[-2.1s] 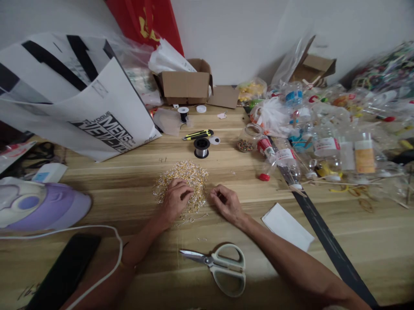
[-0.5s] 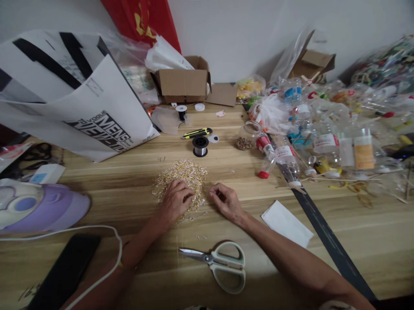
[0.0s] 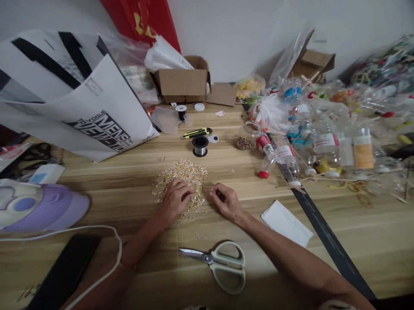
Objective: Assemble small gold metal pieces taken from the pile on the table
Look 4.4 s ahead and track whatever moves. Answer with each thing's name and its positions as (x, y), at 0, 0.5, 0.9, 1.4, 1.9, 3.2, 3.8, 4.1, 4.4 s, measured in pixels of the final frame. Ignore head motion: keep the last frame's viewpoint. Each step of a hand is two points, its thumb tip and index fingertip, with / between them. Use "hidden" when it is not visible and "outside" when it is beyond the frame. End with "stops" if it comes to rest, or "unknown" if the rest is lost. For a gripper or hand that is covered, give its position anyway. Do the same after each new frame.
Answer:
small gold metal piece: hidden hidden hidden hidden hidden (193, 195) (194, 191) (199, 199) (204, 202)
left hand: (193, 193)/(194, 195) (191, 192)/(194, 194) (191, 192)/(193, 193) (190, 191)/(193, 192) (189, 192)/(193, 195) (194, 195)/(194, 197) (195, 192)/(193, 192) (201, 200)/(199, 200) (205, 203)/(203, 202)

